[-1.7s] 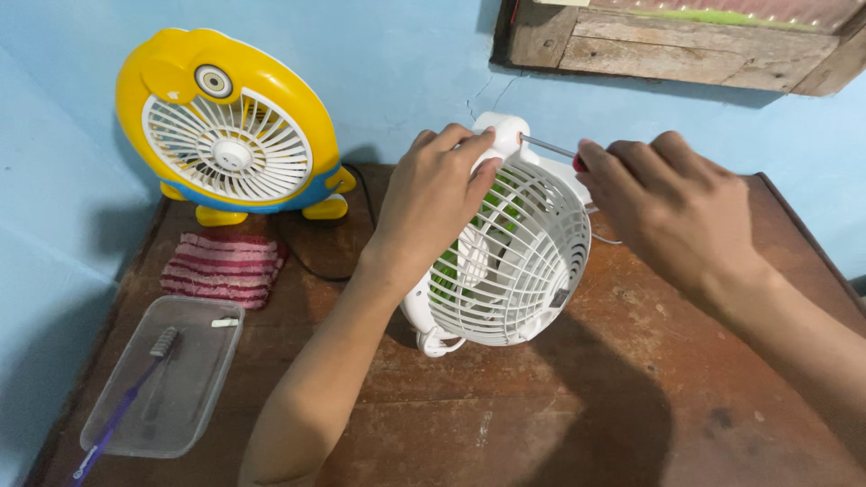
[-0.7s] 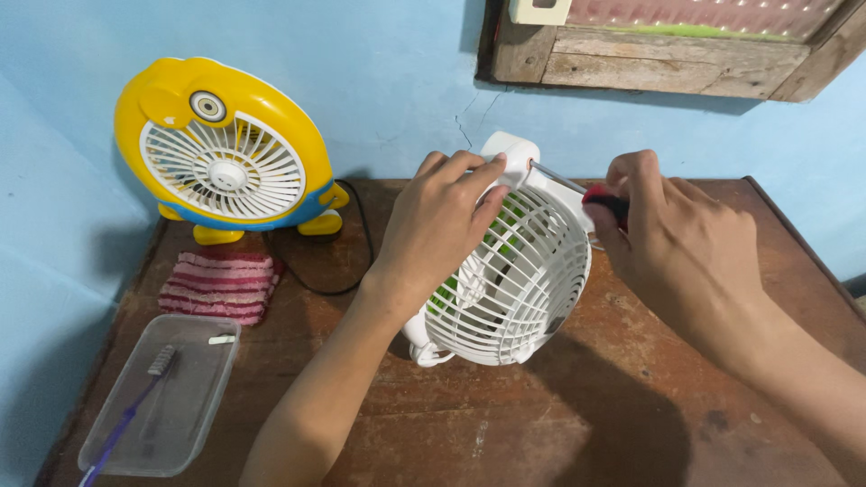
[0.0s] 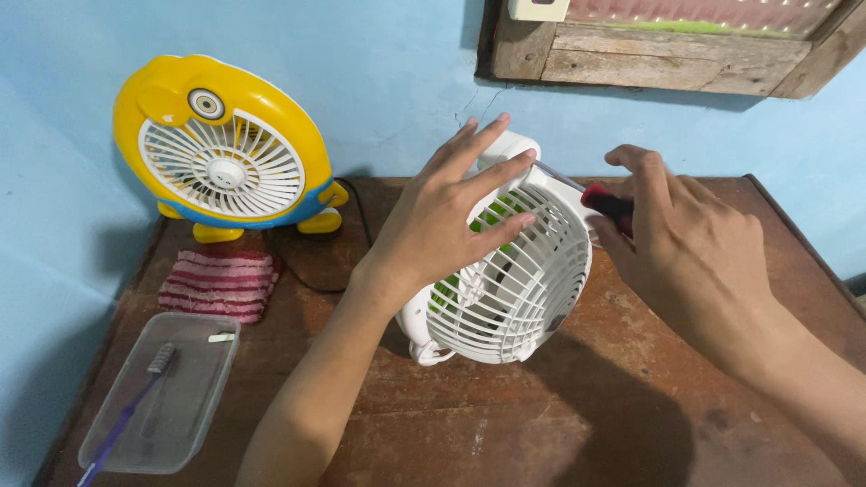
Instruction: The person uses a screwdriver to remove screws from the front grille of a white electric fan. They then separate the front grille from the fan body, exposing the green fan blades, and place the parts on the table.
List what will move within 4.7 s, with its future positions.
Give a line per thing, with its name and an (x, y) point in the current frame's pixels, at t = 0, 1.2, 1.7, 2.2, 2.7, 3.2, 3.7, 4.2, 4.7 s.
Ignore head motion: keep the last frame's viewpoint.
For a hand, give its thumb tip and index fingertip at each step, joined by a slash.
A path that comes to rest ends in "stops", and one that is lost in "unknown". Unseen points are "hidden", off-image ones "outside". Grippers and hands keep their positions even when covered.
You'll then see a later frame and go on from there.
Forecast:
white electric fan with green blades: (498, 261) (488, 256) (495, 262) (508, 262) (520, 234) (488, 221) (485, 225) (490, 224) (509, 211)
red and black screwdriver: (601, 202) (669, 187) (571, 148) (574, 141) (563, 169) (538, 174) (532, 188) (542, 185) (632, 190)
left hand: (533, 226)/(535, 162) (480, 190)/(484, 150) (492, 214)/(497, 165) (506, 230)/(508, 163) (483, 224)/(492, 190) (495, 258)/(459, 209) (505, 259)/(459, 207) (513, 260)/(466, 208) (595, 266)/(550, 193)
right hand: (595, 215)/(626, 159) (648, 204)/(673, 202) (552, 160)/(547, 172) (587, 184)/(568, 162) (537, 232)/(558, 195) (502, 227)/(534, 201) (495, 236)/(527, 213) (504, 236)/(535, 209) (577, 235)/(610, 205)

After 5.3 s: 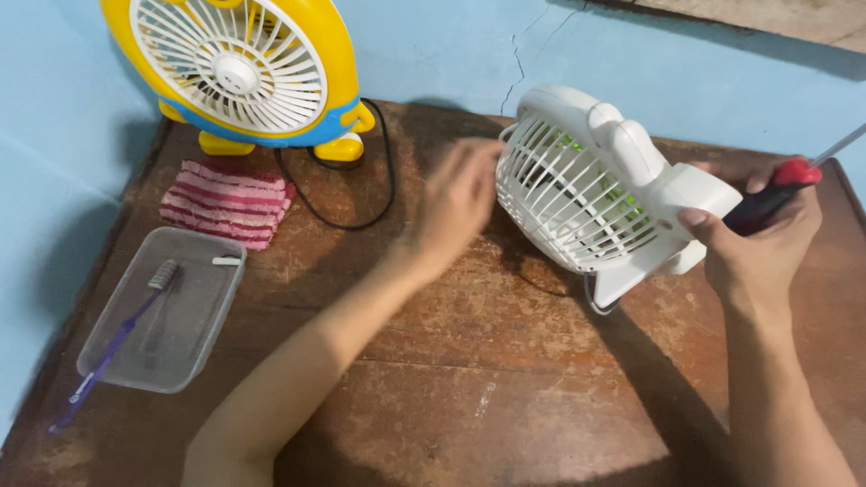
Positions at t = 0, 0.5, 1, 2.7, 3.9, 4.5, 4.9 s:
white electric fan with green blades: (602, 193) (600, 196) (593, 202) hidden (548, 224) (544, 227) (545, 195)
red and black screwdriver: (789, 180) (782, 181) (762, 192) hidden (690, 184) (698, 150) (764, 145)
left hand: (494, 180)/(497, 155) (413, 195)/(419, 188) (378, 213)/(384, 198) (263, 236)/(263, 212) (567, 228)/(561, 140) (566, 198)/(563, 130) (536, 126)/(529, 74)
right hand: (683, 208)/(749, 192) (685, 210)/(742, 192) (683, 223)/(731, 204) unknown

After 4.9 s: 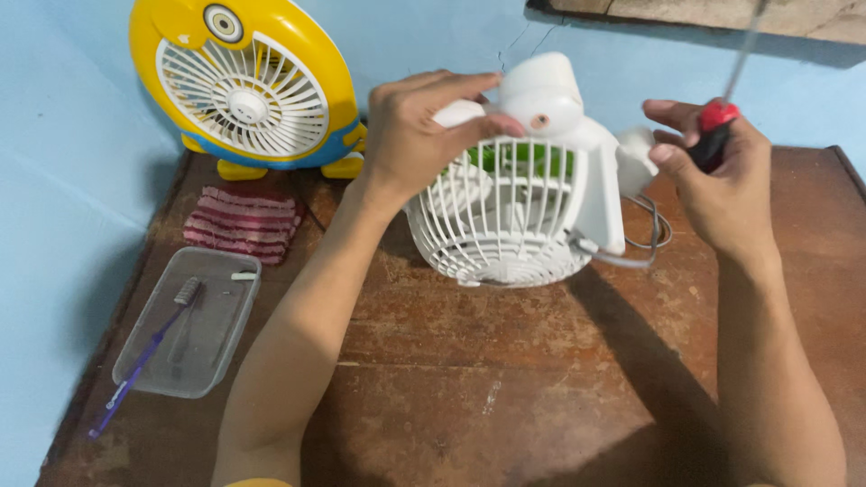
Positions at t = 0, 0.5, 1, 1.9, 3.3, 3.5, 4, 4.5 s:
white electric fan with green blades: (521, 187) (515, 176) (539, 210) (541, 177) (552, 153) (538, 143) (541, 192) (550, 229)
red and black screwdriver: (714, 123) (701, 105) (666, 61) (704, 107) (630, 155) (624, 139) (621, 117) (569, 123)
left hand: (505, 127)/(493, 84) (413, 135)/(398, 117) (418, 229)/(418, 184) (482, 134)/(484, 144) (509, 129)/(498, 62) (502, 114)/(485, 54) (498, 137)/(503, 88) (522, 166)/(531, 115)
right hand: (644, 158)/(676, 154) (625, 132)/(662, 132) (592, 114)/(650, 108) (652, 109)/(670, 133) (652, 170)/(715, 128) (654, 149)/(739, 103) (646, 127)/(724, 86) (581, 129)/(635, 79)

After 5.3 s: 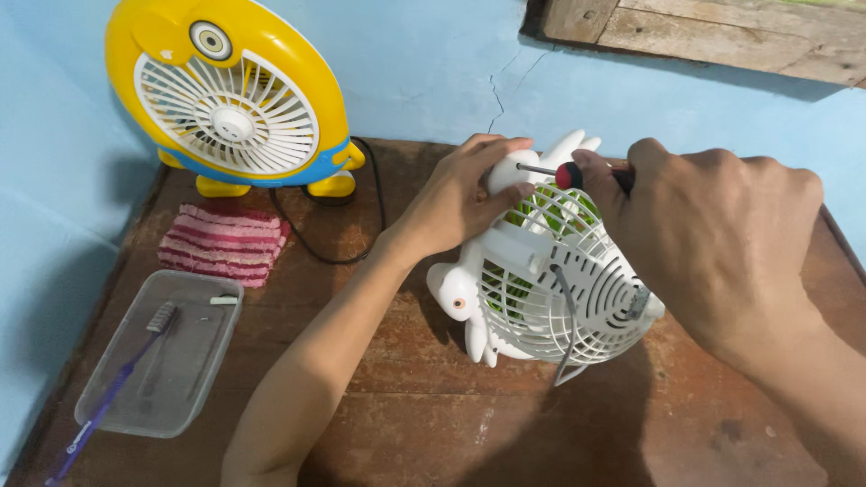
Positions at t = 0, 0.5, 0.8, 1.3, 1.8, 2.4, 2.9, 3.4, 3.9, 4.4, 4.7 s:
white electric fan with green blades: (548, 260) (541, 260) (540, 263) (541, 262) (566, 270) (543, 257) stops
red and black screwdriver: (574, 176) (573, 192) (566, 195) (589, 207) (676, 212) (576, 208) (577, 185) (578, 186) (583, 187) (584, 184) (575, 181)
left hand: (528, 194)/(533, 144) (538, 199)/(539, 145) (541, 203)/(544, 148) (532, 202)/(538, 150) (532, 227)/(545, 170) (533, 205)/(538, 149) (527, 193)/(527, 140) (531, 193)/(528, 140) (530, 195)/(529, 141) (528, 195)/(538, 165) (522, 191)/(532, 166)
right hand: (584, 179)/(658, 198) (575, 228)/(593, 177) (591, 219)/(616, 166) (608, 253)/(638, 199) (720, 221)/(783, 203) (586, 252)/(617, 210) (606, 195)/(642, 168) (602, 189)/(638, 165) (594, 193)/(633, 173) (584, 204)/(635, 186) (597, 205)/(631, 167)

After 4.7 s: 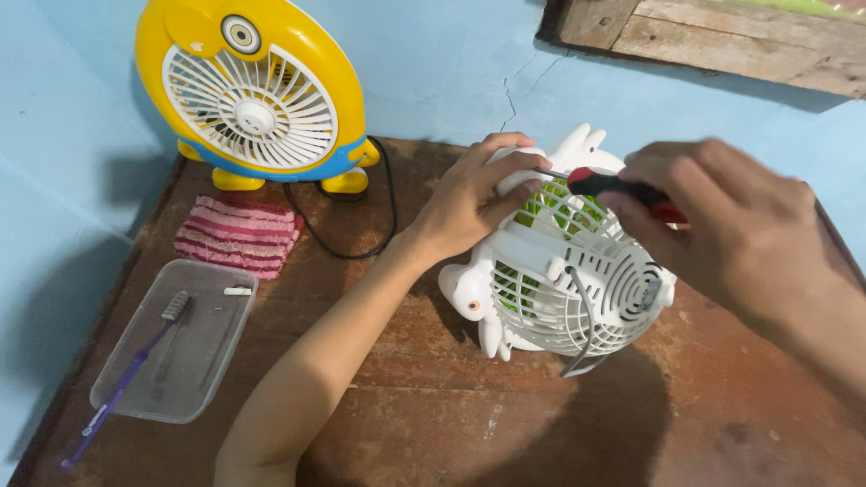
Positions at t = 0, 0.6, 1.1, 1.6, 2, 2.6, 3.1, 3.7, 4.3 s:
red and black screwdriver: (590, 183) (577, 201) (579, 192) (582, 191) (571, 197) (566, 199) (545, 174) stops
left hand: (534, 192)/(545, 167) (534, 199)/(543, 162) (530, 204)/(542, 169) (527, 202)/(541, 168) (529, 202)/(538, 168) (522, 203)/(533, 167) (514, 189)/(517, 161) stops
right hand: (612, 207)/(646, 169) (601, 243)/(631, 225) (608, 228)/(637, 214) (609, 224)/(622, 180) (596, 241)/(618, 196) (563, 242)/(589, 187) (548, 202)/(569, 143) (564, 204)/(585, 154) (556, 236)/(578, 152)

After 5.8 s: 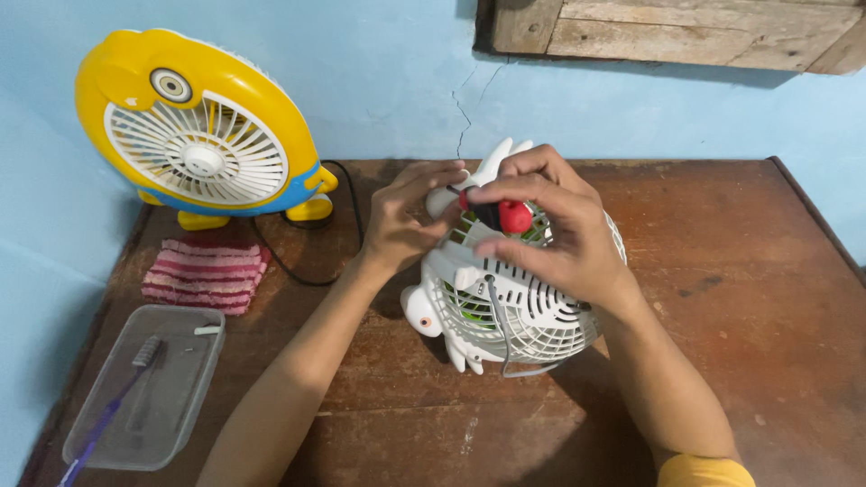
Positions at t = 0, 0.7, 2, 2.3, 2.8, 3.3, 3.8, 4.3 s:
white electric fan with green blades: (511, 265) (511, 266) (496, 252) stops
red and black screwdriver: (479, 204) (500, 197) (507, 184) (504, 181) (502, 180) (502, 187) (505, 192) (513, 183)
left hand: (457, 206)/(459, 174) (469, 211)/(466, 173) (463, 202)/(452, 160) (463, 199)/(452, 158) (464, 201)/(452, 160) (466, 202)/(455, 162) (469, 204)/(450, 153) (467, 199)/(450, 153)
right hand: (481, 258)/(484, 196) (503, 227)/(518, 170) (521, 211)/(567, 145) (526, 221)/(571, 142) (541, 199)/(580, 141) (542, 213)/(568, 150) (540, 224)/(555, 168) (533, 201)/(547, 168)

